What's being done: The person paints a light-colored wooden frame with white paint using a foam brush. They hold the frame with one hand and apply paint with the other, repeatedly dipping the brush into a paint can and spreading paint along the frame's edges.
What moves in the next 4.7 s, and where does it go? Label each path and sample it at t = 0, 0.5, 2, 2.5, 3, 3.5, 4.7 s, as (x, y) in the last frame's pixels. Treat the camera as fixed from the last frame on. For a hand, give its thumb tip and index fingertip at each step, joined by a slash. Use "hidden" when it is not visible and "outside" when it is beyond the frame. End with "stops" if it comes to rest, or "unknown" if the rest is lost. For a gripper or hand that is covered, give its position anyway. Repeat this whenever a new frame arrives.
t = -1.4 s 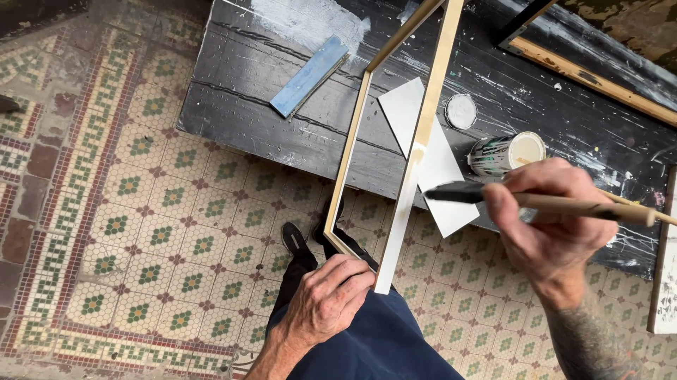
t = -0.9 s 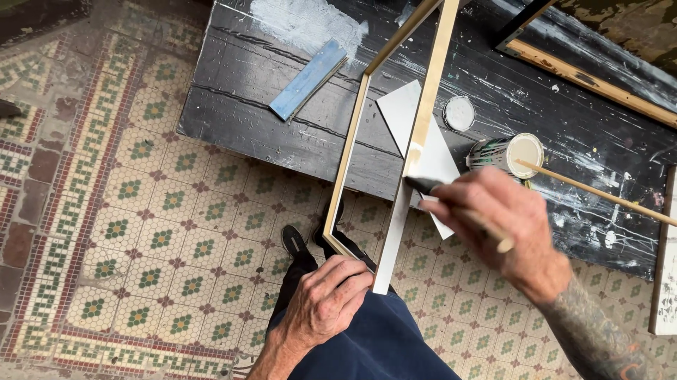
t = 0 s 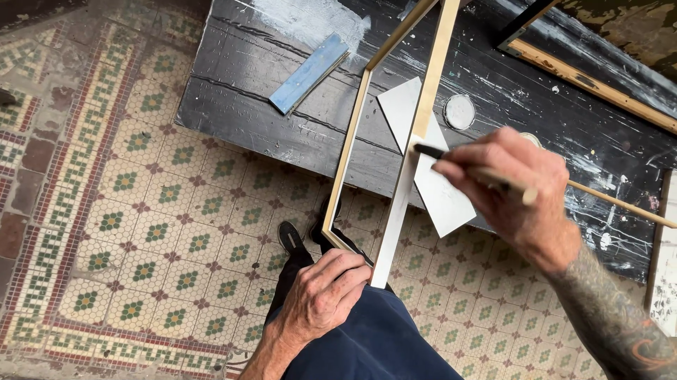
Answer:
light wooden frame, partly painted white: (418, 135) (418, 141) (389, 141) (384, 139) (400, 135) (414, 134) (414, 139)
black foam brush with wooden handle: (465, 169) (467, 163) (471, 194) (480, 214) (517, 181) (511, 98) (459, 180)
right hand: (438, 177)/(453, 170) (435, 175)/(444, 174) (469, 193)/(468, 187) (489, 211)/(481, 210) (533, 171)/(509, 173) (497, 90)/(493, 92) (452, 179)/(445, 156)

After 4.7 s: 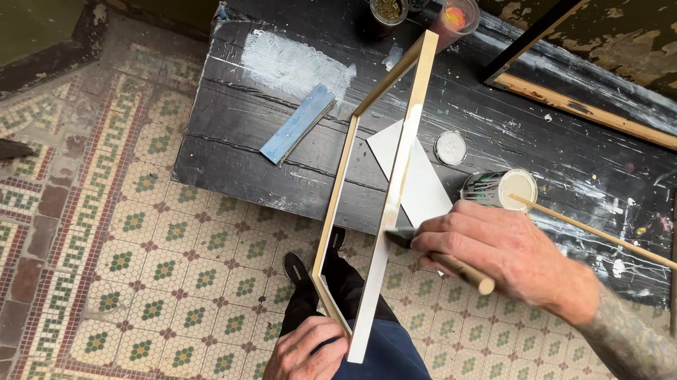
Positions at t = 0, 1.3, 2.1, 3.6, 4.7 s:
light wooden frame, partly painted white: (392, 203) (393, 204) (381, 192) (389, 205) (391, 207)
black foam brush with wooden handle: (434, 255) (516, 72) (482, 128) (426, 263) (431, 281)
left hand: (344, 339)/(350, 343) (332, 335)/(348, 341) (329, 336)/(347, 334) (335, 335)/(346, 345) (347, 346)/(350, 349)
right hand: (427, 253)/(418, 231) (507, 81)/(502, 88) (483, 150)/(472, 123) (421, 269)/(414, 254) (426, 290)/(419, 269)

